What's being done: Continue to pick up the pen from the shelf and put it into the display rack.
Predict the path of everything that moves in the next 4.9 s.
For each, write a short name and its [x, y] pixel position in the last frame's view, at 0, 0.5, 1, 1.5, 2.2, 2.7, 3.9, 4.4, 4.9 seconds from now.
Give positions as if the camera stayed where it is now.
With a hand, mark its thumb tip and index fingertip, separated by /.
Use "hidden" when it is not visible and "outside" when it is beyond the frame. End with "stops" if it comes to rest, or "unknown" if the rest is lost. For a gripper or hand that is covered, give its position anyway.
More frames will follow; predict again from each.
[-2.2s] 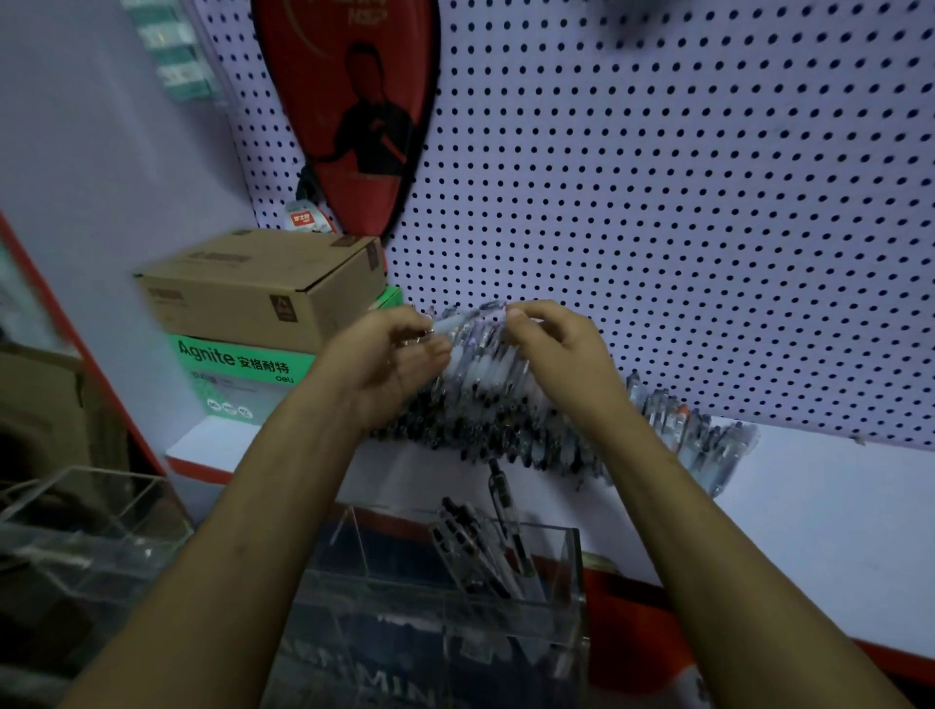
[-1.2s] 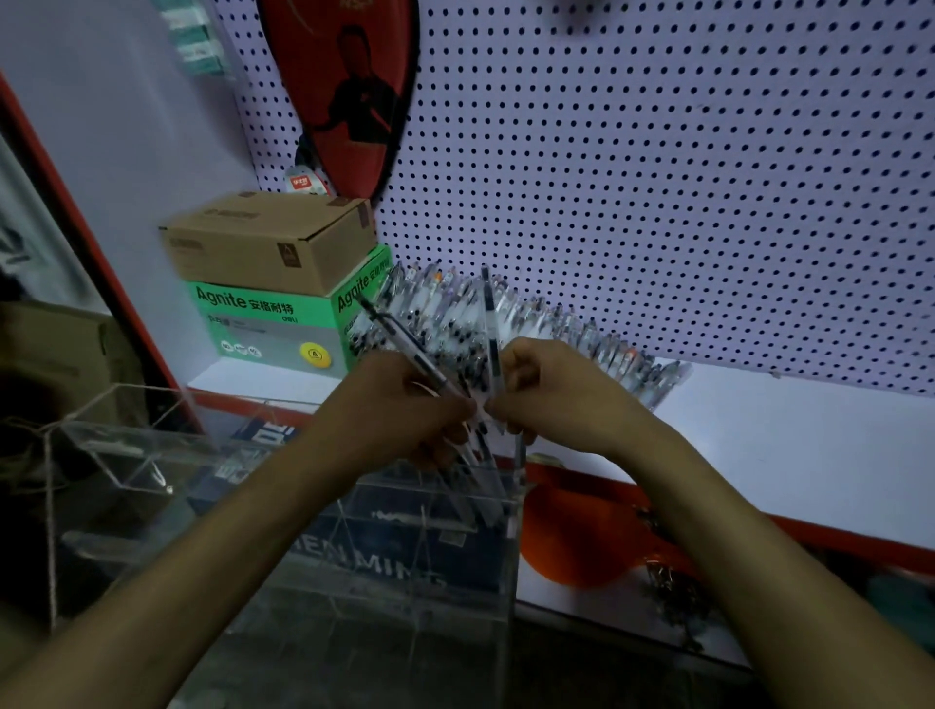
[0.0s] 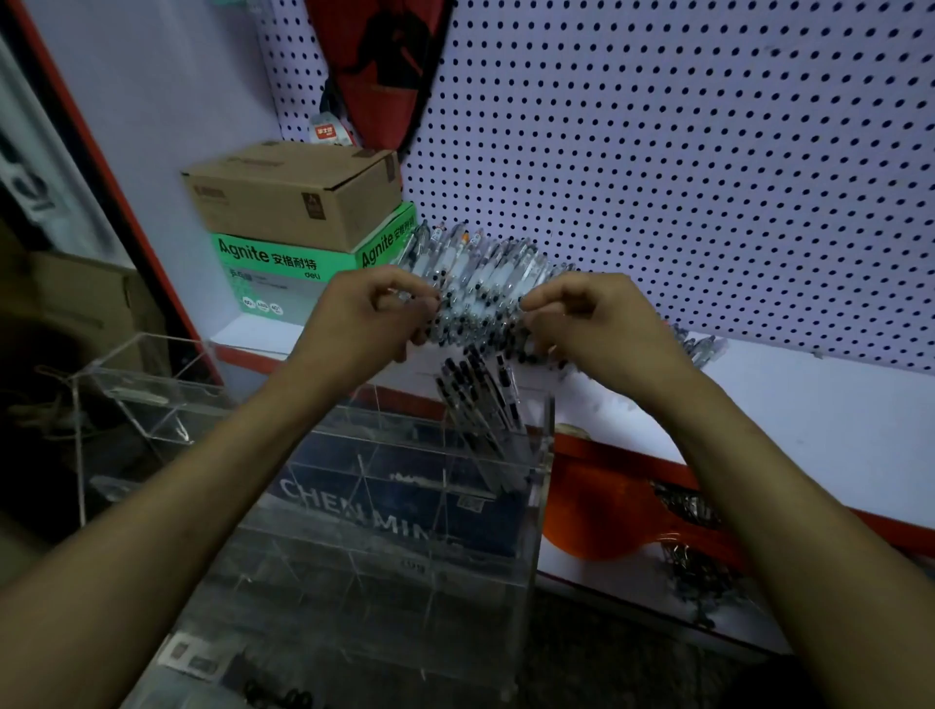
clear gel pen: hidden hidden hidden hidden [484, 195] [460, 284] hidden hidden hidden
clear gel pen: hidden hidden hidden hidden [543, 223] [558, 267] [517, 393] hidden hidden
left hand: [431, 298]/[437, 297] [453, 252]/[428, 269] [437, 251]/[427, 261] [449, 245]/[432, 253] [491, 210]/[496, 208] [492, 332]/[474, 340] [486, 371]/[495, 353] [462, 337]/[477, 331] [470, 284]/[476, 267]
right hand: [534, 307]/[520, 307] [486, 288]/[495, 261] [516, 241]/[516, 237] [486, 288]/[500, 256] [545, 251]/[535, 243] [539, 321]/[544, 297] [507, 387]/[535, 389] [559, 346]/[543, 346] [549, 282]/[547, 283]

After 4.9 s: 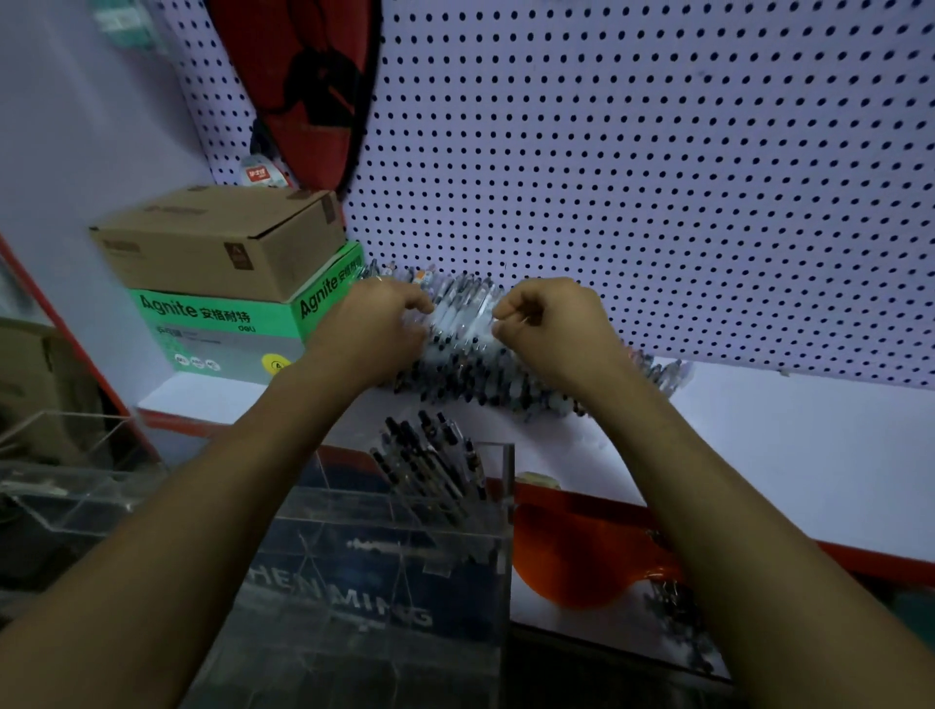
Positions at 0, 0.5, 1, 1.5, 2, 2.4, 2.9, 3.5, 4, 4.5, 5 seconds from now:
clear gel pen: hidden hidden hidden [420, 283] [423, 263] [356, 362] [387, 366] [432, 429] hidden hidden hidden
clear gel pen: hidden hidden hidden hidden [506, 278] [468, 307] [514, 356] [492, 424] [487, 445] hidden hidden
left hand: [419, 327]/[426, 308] [427, 322]/[445, 302] [458, 302]/[448, 280] [429, 277]/[422, 279] [402, 270]/[405, 269] [375, 395]/[396, 370] [438, 410]/[441, 412] [461, 459]/[430, 418] [452, 435]/[429, 408] [464, 463]/[443, 434] [507, 418]/[504, 389]
right hand: [501, 321]/[499, 323] [472, 326]/[479, 308] [479, 316]/[483, 296] [492, 291]/[483, 278] [511, 288]/[506, 289] [459, 374]/[486, 381] [479, 383]/[491, 422] [469, 424]/[500, 423] [478, 395]/[503, 427] [470, 426]/[474, 437] [619, 408]/[612, 407]

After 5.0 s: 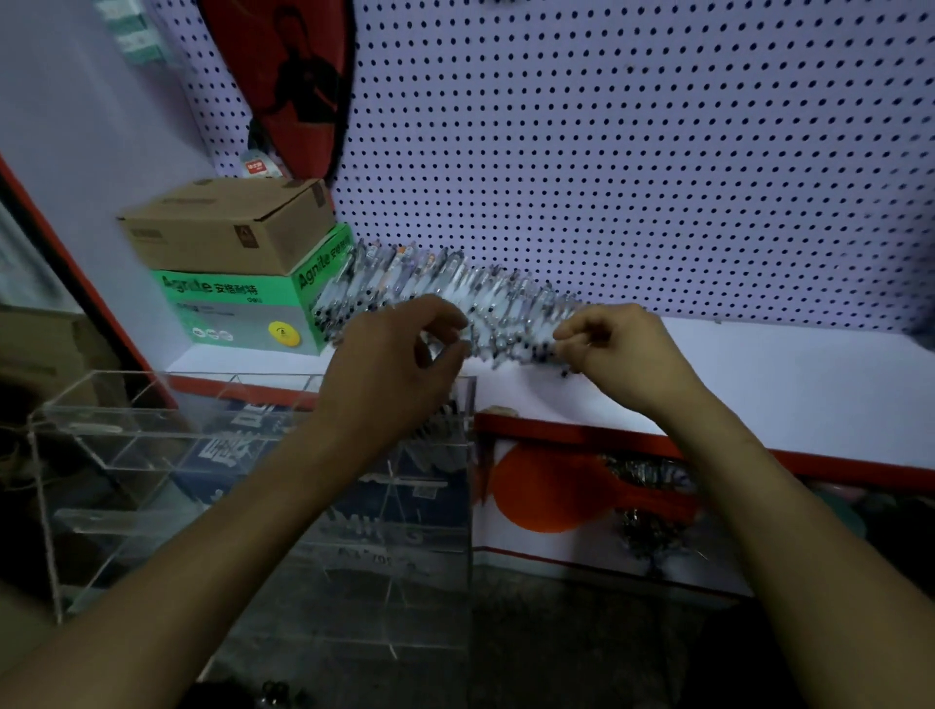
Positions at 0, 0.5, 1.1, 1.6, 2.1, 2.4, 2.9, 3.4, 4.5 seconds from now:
clear gel pen: hidden hidden [640, 341] [622, 355] [500, 274] [396, 305] [415, 363] hidden hidden
clear gel pen: hidden [618, 337] [674, 350] [663, 360] [549, 320] [504, 310] [477, 337] [471, 349] hidden
left hand: [464, 344]/[461, 323] [582, 360]/[579, 361] [625, 358]/[615, 359] [622, 373]/[605, 378] [511, 304]/[496, 324] [417, 332]/[395, 345] [426, 354]/[408, 363] [432, 383]/[410, 385] [409, 393]/[416, 342]
right hand: [559, 342]/[555, 342] [614, 384]/[605, 339] [686, 364]/[691, 365] [664, 369]/[673, 383] [542, 312]/[548, 336] [496, 300]/[509, 311] [474, 303]/[493, 331] [465, 329]/[473, 298] [432, 394]/[441, 365]

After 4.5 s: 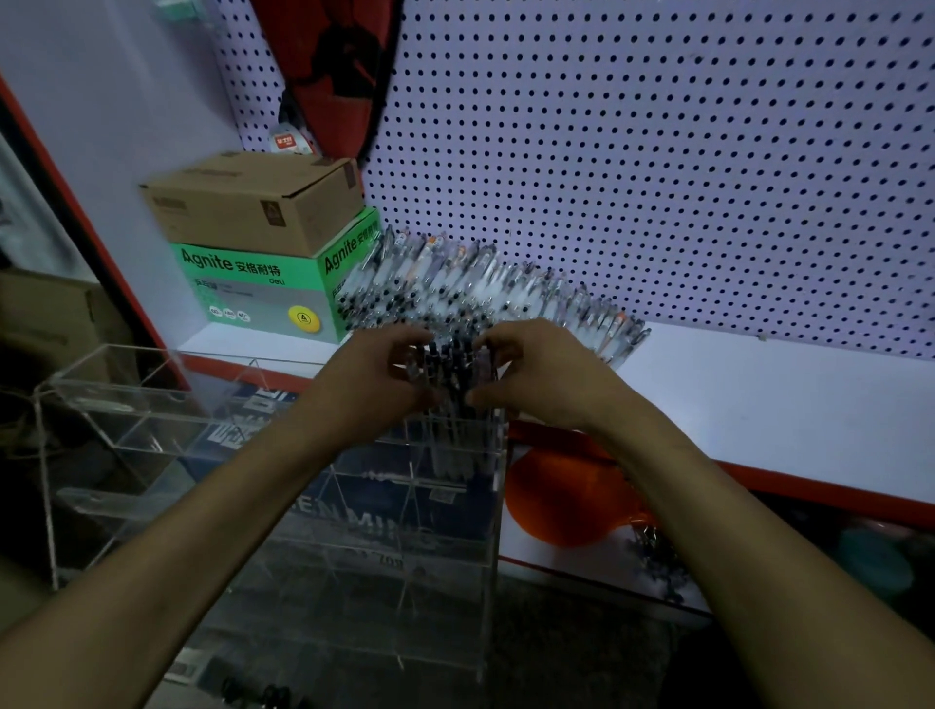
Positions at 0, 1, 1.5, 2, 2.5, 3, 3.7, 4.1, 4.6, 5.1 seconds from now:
clear gel pen: hidden hidden hidden [647, 343] [664, 313] [621, 345] [492, 326] [459, 353] [466, 372] hidden
clear gel pen: hidden hidden hidden [678, 369] [664, 390] [627, 399] [594, 316] [526, 322] [479, 379] [464, 351]
left hand: [435, 395]/[445, 340] [530, 342]/[542, 325] [624, 349]/[624, 350] [643, 372]/[632, 373] [640, 336]/[625, 367] [618, 368]/[621, 381] [525, 375]/[511, 364] [475, 373]/[461, 388] [472, 367]/[443, 393] [474, 380]/[459, 395]
right hand: [460, 398]/[471, 367] [600, 340]/[584, 338] [710, 386]/[693, 384] [705, 385]/[682, 362] [657, 371]/[680, 383] [649, 380]/[657, 385] [585, 324]/[599, 331] [517, 319]/[537, 338] [492, 355]/[488, 358] [468, 337]/[455, 310]

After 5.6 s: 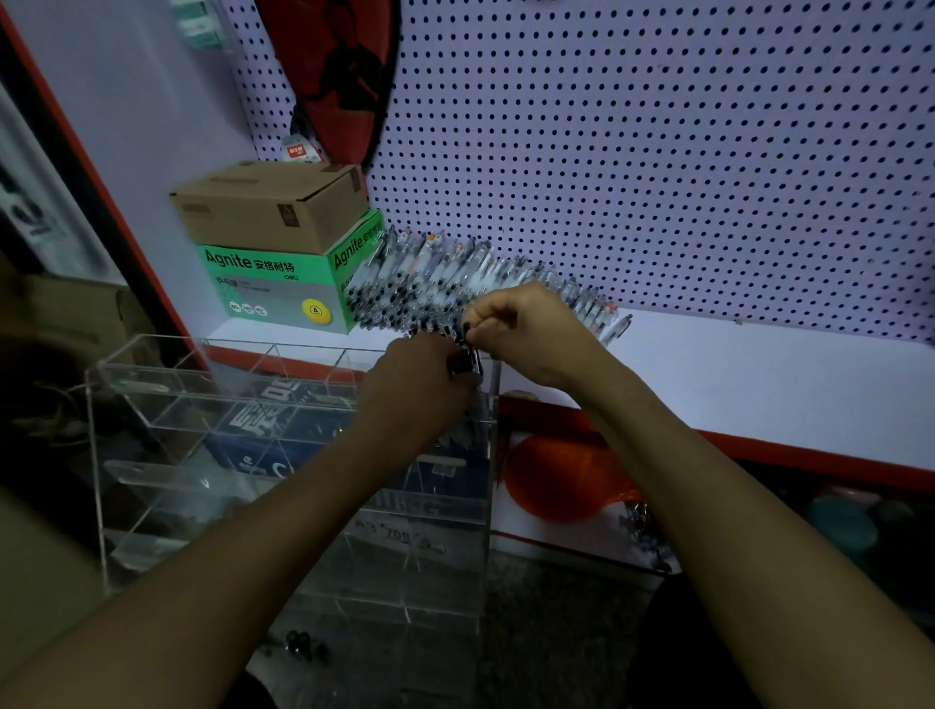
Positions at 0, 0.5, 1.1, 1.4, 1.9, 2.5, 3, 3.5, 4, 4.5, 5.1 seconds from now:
clear gel pen: hidden hidden hidden hidden hidden [486, 231] [474, 226] [410, 275] [415, 309] [449, 344] hidden
clear gel pen: hidden hidden hidden hidden hidden hidden [538, 243] [499, 250] [507, 294] [498, 337] [485, 355]
left hand: [476, 371]/[462, 384] [436, 364]/[428, 322] [418, 291]/[433, 281] [454, 260]/[462, 271] [465, 260]/[468, 245] [479, 245]/[460, 253] [476, 237]/[476, 238] [437, 287]/[442, 298] [438, 319]/[415, 337] [462, 340]/[447, 340] [455, 363]/[433, 307]
right hand: [480, 326]/[475, 346] [478, 362]/[478, 306] [519, 308]/[505, 295] [551, 295]/[536, 296] [542, 296]/[537, 284] [522, 290]/[527, 276] [559, 239]/[539, 248] [487, 297]/[489, 279] [473, 310]/[483, 346] [475, 337]/[500, 353] [484, 348]/[497, 358]

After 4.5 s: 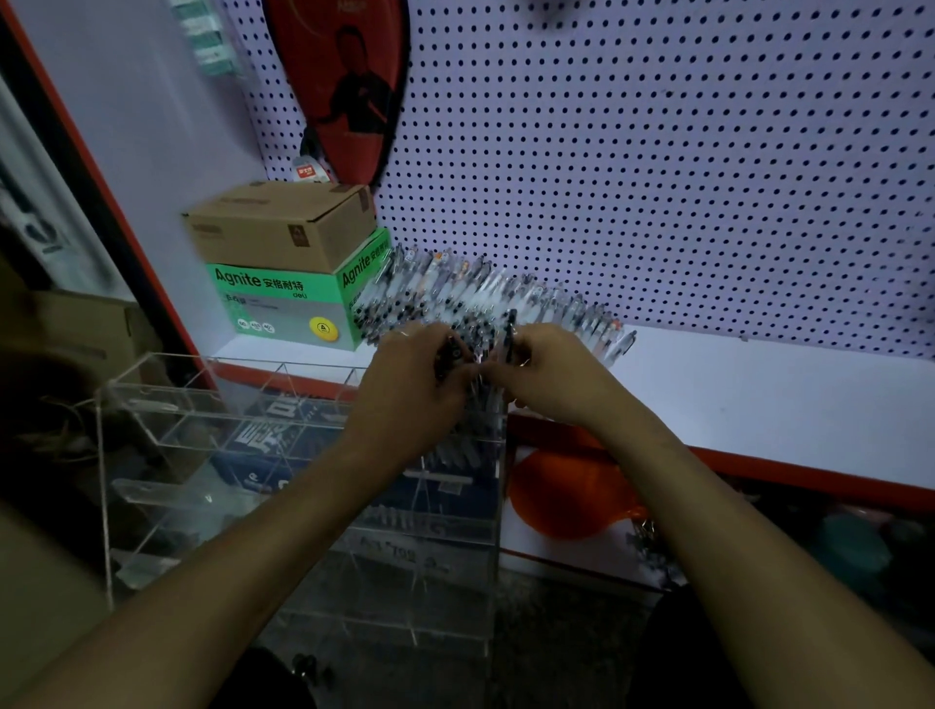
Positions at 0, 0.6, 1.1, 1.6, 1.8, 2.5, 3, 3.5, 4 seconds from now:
clear gel pen: [507, 358] [494, 376] hidden hidden hidden hidden hidden hidden hidden
left hand: [472, 362]/[456, 362] [465, 384]/[442, 329] [439, 393]/[424, 343] [444, 395]/[450, 351] [436, 382]/[439, 320] [394, 289]/[406, 294] [412, 288]/[391, 301] [413, 291]/[416, 272] [402, 254]/[408, 246]
right hand: [484, 359]/[509, 374] [493, 369]/[506, 379] [493, 380]/[525, 392] [456, 399]/[460, 355] [470, 395]/[470, 339] [475, 289]/[470, 288] [450, 303]/[460, 282] [453, 273]/[456, 261] [466, 242]/[459, 262]

